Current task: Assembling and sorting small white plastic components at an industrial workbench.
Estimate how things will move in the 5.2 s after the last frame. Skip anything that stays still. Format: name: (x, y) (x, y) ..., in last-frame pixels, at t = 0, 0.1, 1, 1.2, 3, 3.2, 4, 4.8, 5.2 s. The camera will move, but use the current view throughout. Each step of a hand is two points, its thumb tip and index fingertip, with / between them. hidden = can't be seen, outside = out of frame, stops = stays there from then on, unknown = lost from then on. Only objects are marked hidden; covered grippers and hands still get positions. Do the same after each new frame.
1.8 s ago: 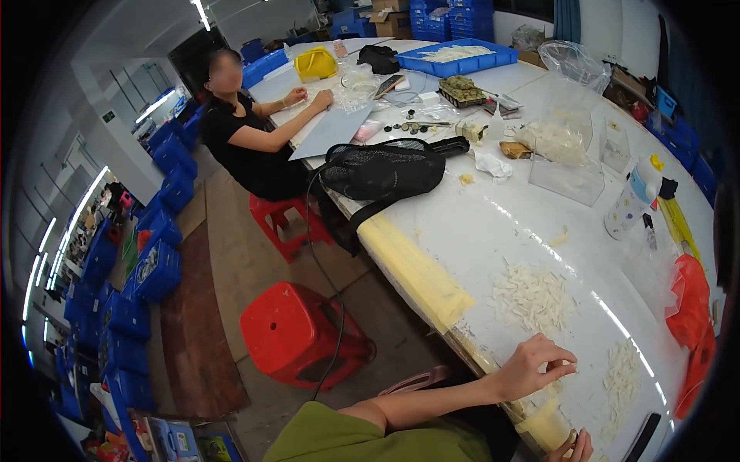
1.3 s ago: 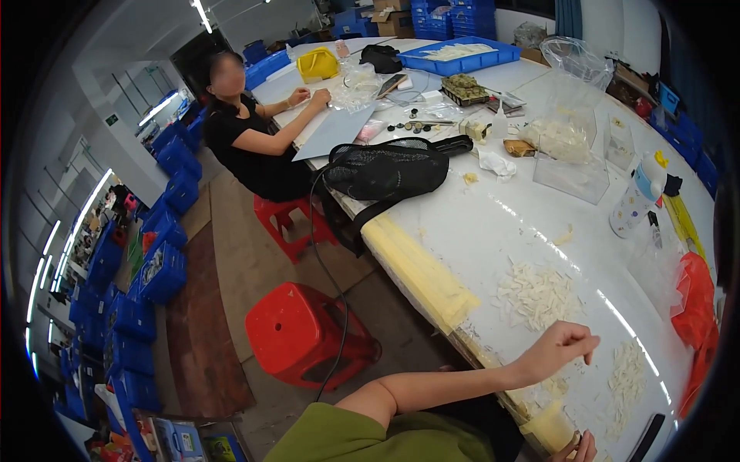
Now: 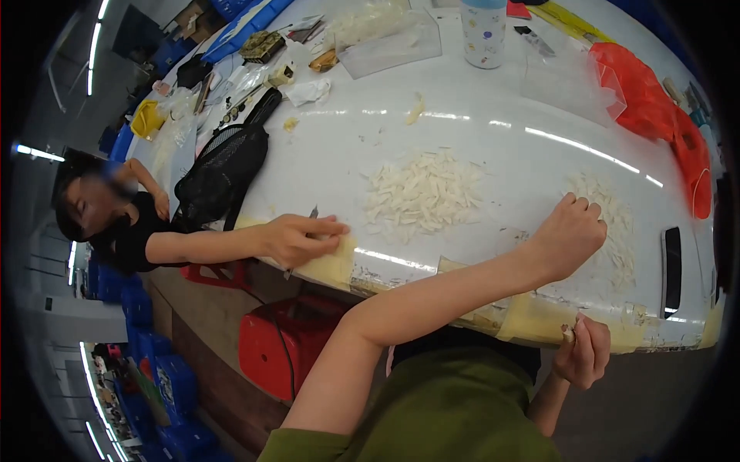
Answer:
left hand: (581, 235)/(582, 238) (577, 238)/(579, 242) (582, 251)/(584, 257) (586, 249)/(587, 255) outside outside (204, 206)/(207, 197) (229, 276)/(230, 269) (230, 272)/(233, 264)
right hand: (568, 325)/(576, 323) (566, 331)/(573, 328) (566, 375)/(573, 372) (569, 378)/(575, 376) (563, 270)/(571, 246) (567, 270)/(573, 247) (531, 383)/(538, 385) (557, 450)/(564, 456) (580, 446)/(588, 451)

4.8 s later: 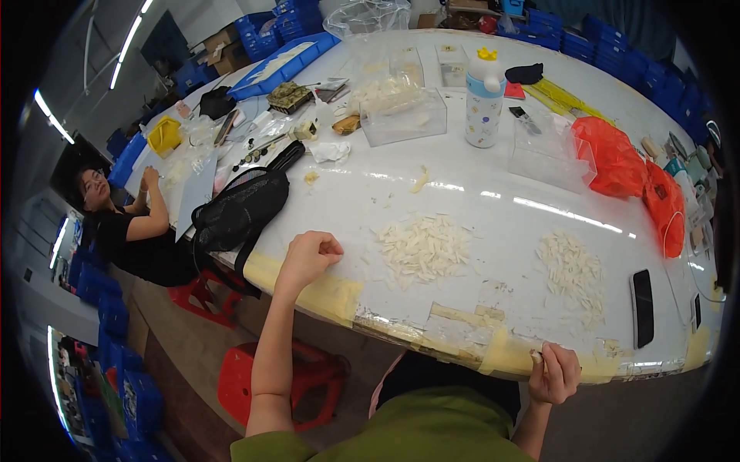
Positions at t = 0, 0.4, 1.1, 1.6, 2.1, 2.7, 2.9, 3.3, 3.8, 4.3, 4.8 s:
slim metal craft knife: hidden hidden hidden hidden hidden hidden hidden hidden (581, 357) (586, 351) (602, 357)
left hand: (335, 261)/(336, 257) (342, 256)/(344, 252) (348, 262)/(350, 255) (368, 249)/(375, 241) (402, 239)/(410, 228) (373, 247)/(386, 235) (399, 252)/(408, 245) (391, 191)/(401, 180) (486, 408)/(475, 409) (457, 366)/(461, 357) (577, 316)/(571, 316)
right hand: (539, 350)/(543, 347) (553, 347)/(558, 344) (556, 351)/(560, 348) (545, 352)/(548, 349) (543, 348)/(545, 345) (526, 379)/(529, 375) (537, 363)/(539, 359) (554, 364)/(556, 360) (566, 355)/(570, 352) (571, 350)/(575, 347) (591, 351)/(597, 347)

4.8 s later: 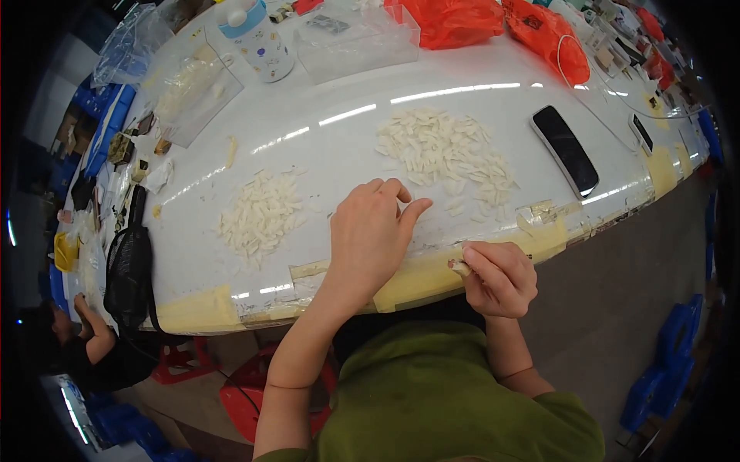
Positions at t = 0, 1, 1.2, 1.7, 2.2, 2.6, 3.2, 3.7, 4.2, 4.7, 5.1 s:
slim metal craft knife: (488, 261) (364, 366) (339, 375) hidden hidden hidden (285, 319) (301, 324) (293, 319) (289, 313) (326, 283)
small white plastic piece: hidden hidden hidden hidden hidden hidden (200, 306) (248, 328) (244, 328) (226, 327) hidden
left hand: (412, 205)/(401, 209) (270, 280)/(265, 271) (234, 297)/(226, 295) (164, 381)/(167, 385) (137, 386)/(139, 389) (138, 387)/(138, 388) (218, 308)/(215, 291) (260, 326)/(256, 307) (260, 327)/(254, 312) (247, 335)/(243, 323) (274, 313)/(268, 307)
right hand: (464, 254)/(463, 250) (340, 334)/(344, 336) (318, 339)/(321, 340) (296, 332)/(297, 332) (235, 352)/(234, 350) (241, 344)/(240, 344) (282, 318)/(255, 303) (293, 331)/(262, 316) (285, 332)/(255, 312) (281, 324)/(248, 305) (316, 292)/(289, 274)

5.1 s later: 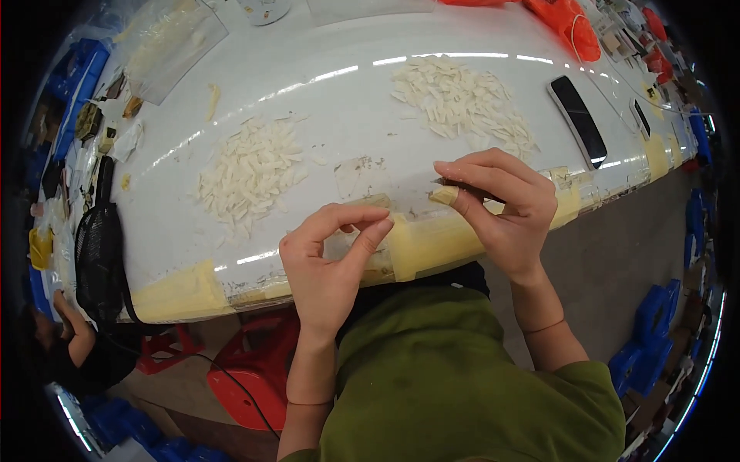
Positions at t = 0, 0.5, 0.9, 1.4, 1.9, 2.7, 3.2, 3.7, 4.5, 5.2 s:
slim metal craft knife: (469, 188) (512, 174) (499, 171) (482, 168) (464, 164) (464, 164) (464, 164) (464, 164) (464, 164) (523, 209)
small white plastic piece: hidden hidden hidden hidden hidden hidden (444, 172) (428, 168) (449, 203) (526, 379)
left hand: (396, 233)/(394, 223) (463, 286)/(468, 280) (474, 292)/(477, 284) (465, 309)/(468, 301) (459, 290)/(461, 290) (492, 218)/(489, 218) (448, 174)/(444, 175) (431, 169)/(429, 170) (561, 291)/(559, 288) (512, 380)/(524, 372)
right hand: (454, 200)/(440, 173) (557, 196)/(557, 184) (565, 213)/(563, 215) (571, 237)/(572, 235) (580, 243)/(583, 246) (567, 311)/(565, 309) (539, 267)/(536, 269) (526, 255)/(523, 256) (591, 312)/(594, 306) (577, 244)/(576, 237)

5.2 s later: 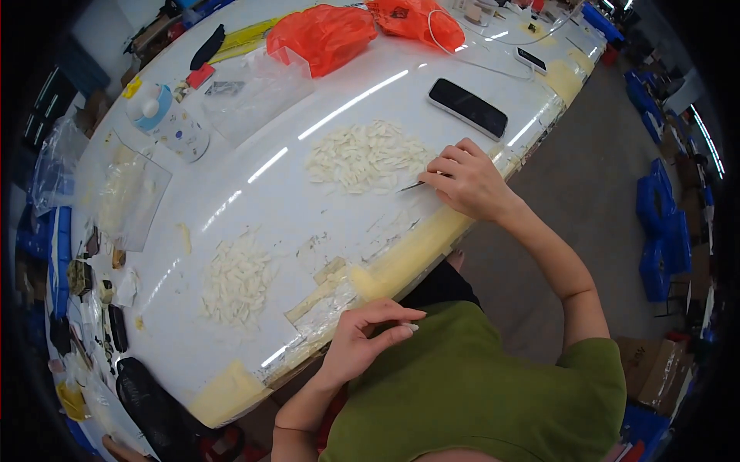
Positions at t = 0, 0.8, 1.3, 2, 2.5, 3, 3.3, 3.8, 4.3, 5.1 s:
slim metal craft knife: (425, 181) (391, 235) (370, 266) (360, 276) (356, 277) (358, 277) (359, 281) (358, 281) (359, 280) (365, 226)
small white plastic piece: (410, 327) (357, 308) (281, 299) (262, 301) (257, 293) (253, 291) (252, 292) (249, 296) (247, 297) hidden
left hand: (412, 334)/(421, 322) (347, 309)/(347, 298) (283, 301)/(283, 290) (274, 303)/(265, 294) (270, 297)/(261, 287) (268, 297)/(257, 288) (268, 298)/(258, 290) (267, 301)/(255, 294) (262, 302)/(252, 294) (202, 287)/(195, 275)
right hand: (438, 178)/(426, 174) (406, 276)/(381, 271) (321, 291)/(291, 282) (286, 292)/(273, 282) (280, 286)/(271, 277) (278, 284)/(268, 273) (278, 285)/(268, 275) (274, 287)/(266, 277) (278, 294)/(264, 282) (304, 232)/(285, 226)

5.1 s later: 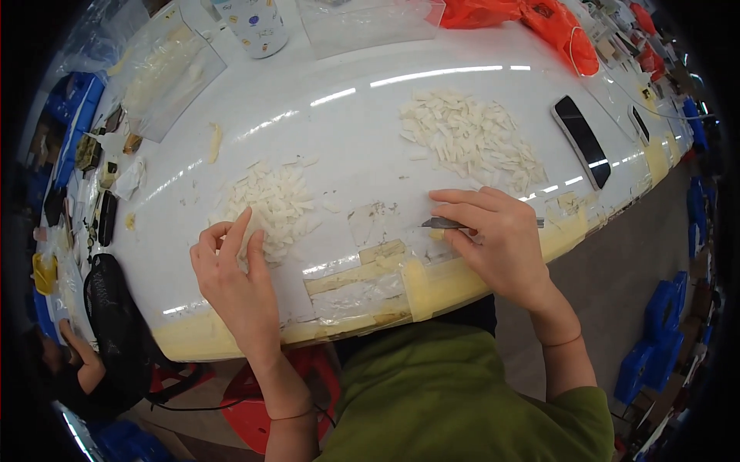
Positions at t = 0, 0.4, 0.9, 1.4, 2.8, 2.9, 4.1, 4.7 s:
slim metal craft knife: (465, 224) (492, 237) (486, 255) (457, 278) (450, 295) (451, 296) (495, 222) (498, 232)
small white plastic piece: hidden hidden (435, 266) (429, 286) (427, 303) (427, 304) hidden hidden
left hand: (257, 238)/(252, 215) (411, 242)/(416, 221) (432, 270)/(435, 256) (420, 286)/(420, 270) unknown
right hand: (461, 225)/(442, 205) (479, 248)/(466, 224) (481, 267)/(465, 247) (458, 285)/(443, 265) (453, 296)/(450, 282) (453, 299)/(449, 286) (482, 235)/(466, 215) (488, 244)/(476, 225)

